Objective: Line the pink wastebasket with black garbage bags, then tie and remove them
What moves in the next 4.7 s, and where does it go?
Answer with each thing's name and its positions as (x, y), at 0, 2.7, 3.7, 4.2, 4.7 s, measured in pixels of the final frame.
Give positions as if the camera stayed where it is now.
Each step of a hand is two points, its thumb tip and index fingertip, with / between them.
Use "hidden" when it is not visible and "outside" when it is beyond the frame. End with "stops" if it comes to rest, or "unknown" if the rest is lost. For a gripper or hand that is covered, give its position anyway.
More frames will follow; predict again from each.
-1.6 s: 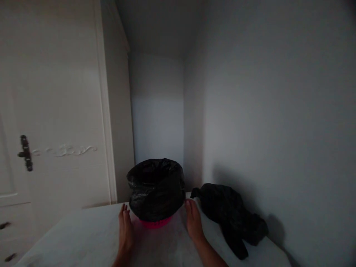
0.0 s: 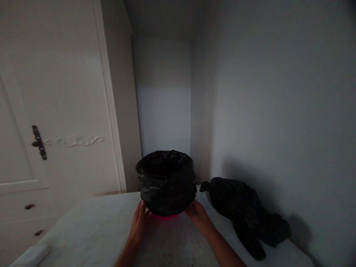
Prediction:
left hand: (144, 199)/(150, 196) (144, 199)/(150, 197) (144, 199)/(151, 196) (143, 200)/(151, 197) (143, 206)/(140, 193)

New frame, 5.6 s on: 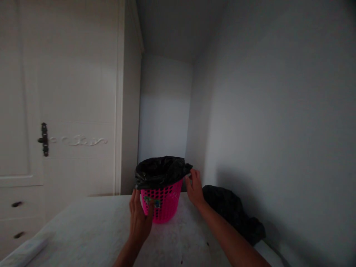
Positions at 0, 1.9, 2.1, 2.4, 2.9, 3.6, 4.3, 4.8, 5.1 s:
black garbage bag: (161, 172) (165, 168) (162, 159) (145, 139) (97, 150) (77, 217) (69, 220) stops
black garbage bag: (231, 211) (231, 211) (231, 211) (231, 211) (231, 211) (231, 211) (223, 214) (226, 204) (244, 209)
left hand: (151, 201)/(140, 187) (148, 179)/(147, 177) (149, 180)/(149, 177) (137, 181)/(141, 175) (56, 201)/(47, 196) (86, 250)/(80, 238) (111, 242)/(91, 224) (121, 244)/(113, 224) (135, 239)/(133, 221)
right hand: (187, 176)/(186, 170) (177, 137)/(172, 138) (169, 126)/(163, 127) (144, 109)/(141, 95) (133, 139)/(137, 125) (217, 185)/(216, 180) (225, 221)/(220, 204) (230, 190)/(230, 192) (245, 175)/(246, 174)

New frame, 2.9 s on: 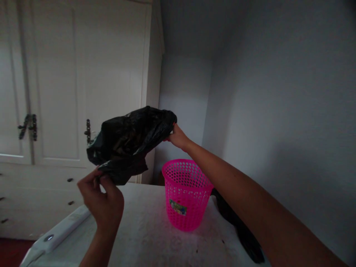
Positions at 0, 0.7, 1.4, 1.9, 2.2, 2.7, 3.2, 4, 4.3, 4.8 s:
black garbage bag: (129, 141) (115, 194) (110, 194) stops
black garbage bag: (236, 225) (236, 225) (242, 211) (245, 202) (262, 205) (272, 151) (213, 144) (201, 166) (203, 169) (200, 171)
left hand: (107, 175)/(102, 171) (123, 219)/(118, 209) (140, 217)/(127, 199) (148, 219)/(143, 202) (159, 218)/(159, 202) (183, 167)/(185, 158) (188, 142)/(189, 140) (181, 164)/(184, 160) (186, 160)/(188, 162) (177, 167)/(180, 167)
right hand: (158, 133)/(160, 121) (236, 185)/(235, 179) (244, 223)/(239, 205) (252, 192)/(252, 194) (272, 177)/(273, 176) (295, 109)/(293, 108) (217, 117)/(216, 119) (191, 147)/(189, 153) (192, 157)/(192, 160) (202, 156)/(201, 157)

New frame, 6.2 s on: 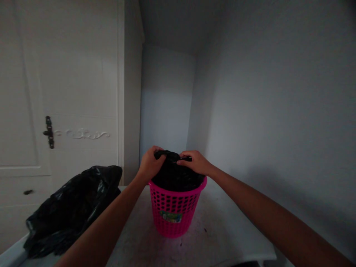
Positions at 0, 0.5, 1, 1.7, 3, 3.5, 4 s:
black garbage bag: (175, 172) (173, 172) (173, 187) (172, 183) (172, 181) (172, 183) (173, 186)
left hand: (161, 154)/(161, 152) (135, 160)/(135, 160) (135, 191)/(138, 189) (138, 182)/(140, 179) unknown
right hand: (179, 161)/(177, 158) (204, 160)/(199, 154) (211, 178)/(217, 180) (207, 167)/(208, 167) (189, 166)/(188, 173) unknown

